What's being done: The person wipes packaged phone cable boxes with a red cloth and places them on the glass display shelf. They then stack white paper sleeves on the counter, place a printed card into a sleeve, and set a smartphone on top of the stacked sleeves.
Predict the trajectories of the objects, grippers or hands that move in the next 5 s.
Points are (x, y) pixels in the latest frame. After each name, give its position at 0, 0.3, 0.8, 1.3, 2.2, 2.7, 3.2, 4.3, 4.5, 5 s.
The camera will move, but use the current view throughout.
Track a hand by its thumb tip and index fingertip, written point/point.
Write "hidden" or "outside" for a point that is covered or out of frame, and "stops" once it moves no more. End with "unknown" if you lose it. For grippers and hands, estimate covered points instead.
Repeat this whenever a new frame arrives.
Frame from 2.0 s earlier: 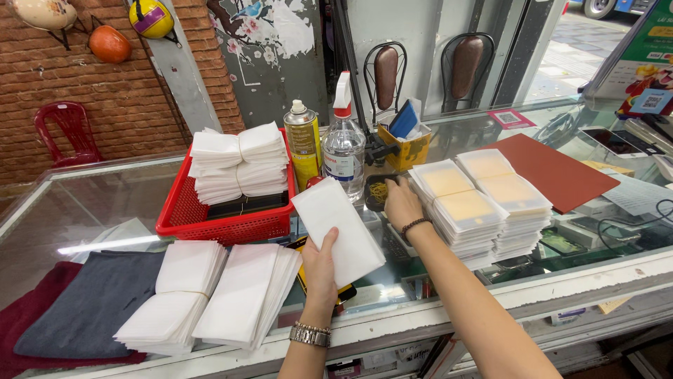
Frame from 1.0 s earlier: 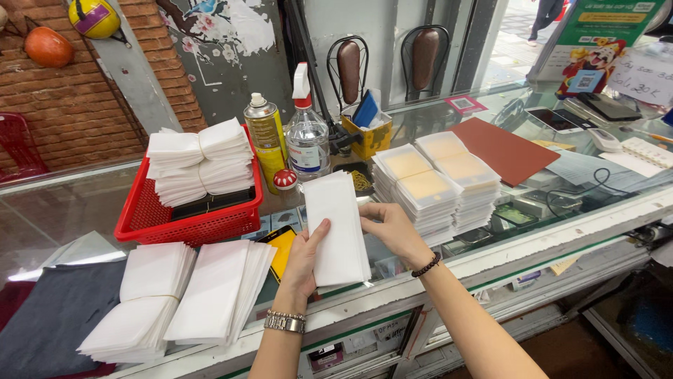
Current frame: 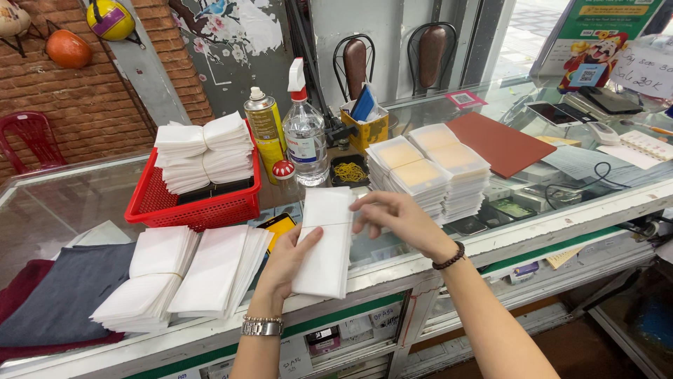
bundle of white paper sleeves: (324, 241) (338, 217) (410, 157) stops
stack of yellow phone screen glasses: (279, 230) (279, 230) (279, 230) (287, 245) (297, 241) (278, 236) (295, 239) (312, 229) stops
loose pile of white paper sleeves: (219, 270) (219, 270) (219, 270) (219, 270) (219, 270) (219, 270) (219, 270) (228, 265) (227, 264) (235, 264)
yellow phone screen glass with logo: hidden hidden hidden hidden hidden hidden (306, 241) (326, 224) stops
thin yellow rubber band: (328, 224) (340, 209) (408, 151) stops
left hand: (320, 231)/(326, 227) (320, 212)/(322, 205) (391, 198)/(381, 180) (268, 243)/(271, 233) (292, 215)/(308, 216) (264, 219)/(279, 217) (279, 221)/(304, 218) (232, 246)/(231, 249) (246, 251)/(233, 247) (256, 266)/(265, 246)
right hand: (361, 213)/(348, 212) (366, 238)/(365, 213) (433, 160)/(438, 140) (297, 238)/(308, 228) (307, 253)/(313, 246) (341, 267)/(347, 264) (331, 195)/(338, 190) (325, 223)/(336, 206) stops

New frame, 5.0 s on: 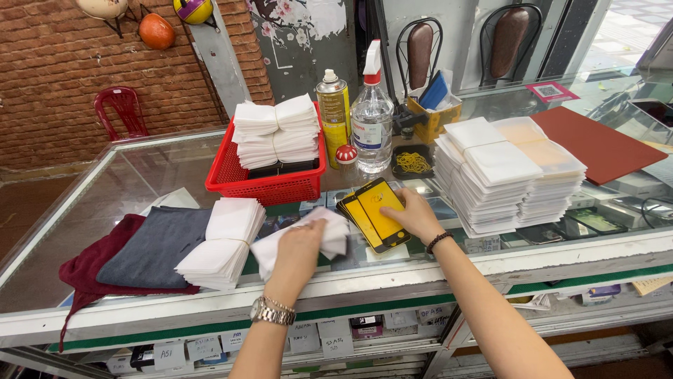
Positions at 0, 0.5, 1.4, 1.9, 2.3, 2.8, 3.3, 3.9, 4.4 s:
loose pile of white paper sleeves: (302, 239) (320, 230) (299, 239) stops
yellow phone screen glass with logo: (383, 211) (383, 208) (337, 219) (394, 144) (390, 162) (381, 192) (393, 228) (441, 227) (441, 227)
white paper sleeve: hidden hidden (303, 231) (347, 243) (359, 260) (368, 265) (395, 226) (443, 227) (443, 227)
left hand: (312, 244)/(321, 226) (304, 252)/(326, 240) (294, 211)/(287, 203) (335, 214)/(324, 217) (357, 217)/(359, 214) (365, 217)/(369, 216) (362, 195)/(356, 187) (303, 225)/(274, 198) (289, 208)/(281, 209)
right hand: (382, 209)/(395, 195) (383, 207)/(395, 193) (343, 220)/(351, 215) (393, 167)/(394, 146) (390, 179)/(387, 162) (388, 199)/(385, 181) (404, 206)/(406, 172) (373, 241)/(389, 203) (361, 221)/(388, 199)

